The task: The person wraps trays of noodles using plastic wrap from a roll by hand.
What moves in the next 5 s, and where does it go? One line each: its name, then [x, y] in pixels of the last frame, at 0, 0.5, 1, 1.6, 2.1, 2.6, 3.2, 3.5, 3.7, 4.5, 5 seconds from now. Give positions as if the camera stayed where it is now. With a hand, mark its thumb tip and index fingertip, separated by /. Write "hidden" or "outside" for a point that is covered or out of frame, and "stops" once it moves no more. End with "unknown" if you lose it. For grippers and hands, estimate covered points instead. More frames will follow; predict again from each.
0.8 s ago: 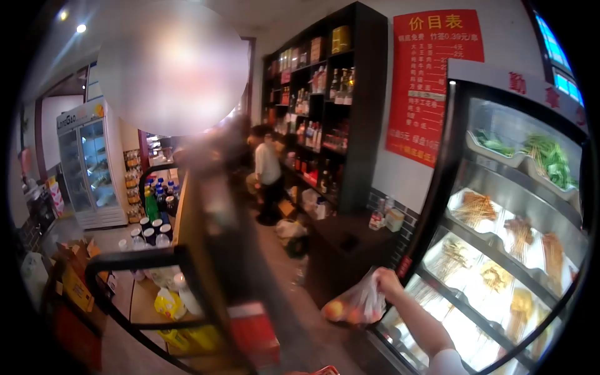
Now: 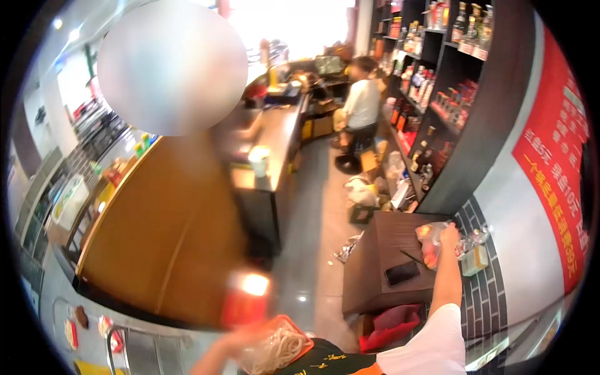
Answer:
orange tray of noodles in plastic wrap: [275, 348] [253, 371] outside outside outside outside outside outside outside outside outside
left hand: [269, 333]/[265, 323] [250, 358]/[243, 329] outside outside outside outside outside outside outside outside outside
right hand: [446, 226]/[450, 222] [229, 357]/[244, 351] outside outside outside outside outside outside outside outside outside

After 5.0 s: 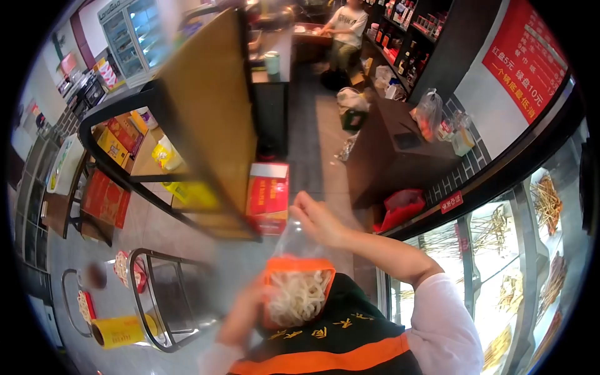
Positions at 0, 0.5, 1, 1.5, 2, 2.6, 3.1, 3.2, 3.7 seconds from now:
orange tray of noodles in plastic wrap: [296, 293] [302, 293] [286, 305] [266, 358] outside [126, 361] [124, 284] [132, 275] [96, 274]
left hand: [279, 291]/[291, 260] [280, 280]/[273, 261] [256, 294]/[265, 284] [250, 370]/[256, 357] outside [120, 371]/[126, 365] [88, 325]/[87, 322] [86, 321]/[84, 318] [92, 318]/[93, 317]
right hand: [292, 211]/[299, 214] [283, 272]/[281, 278] [273, 254]/[264, 257] [244, 335]/[240, 335] outside [119, 355]/[129, 359] [121, 292]/[129, 294] [130, 285]/[136, 282] [97, 291]/[99, 288]

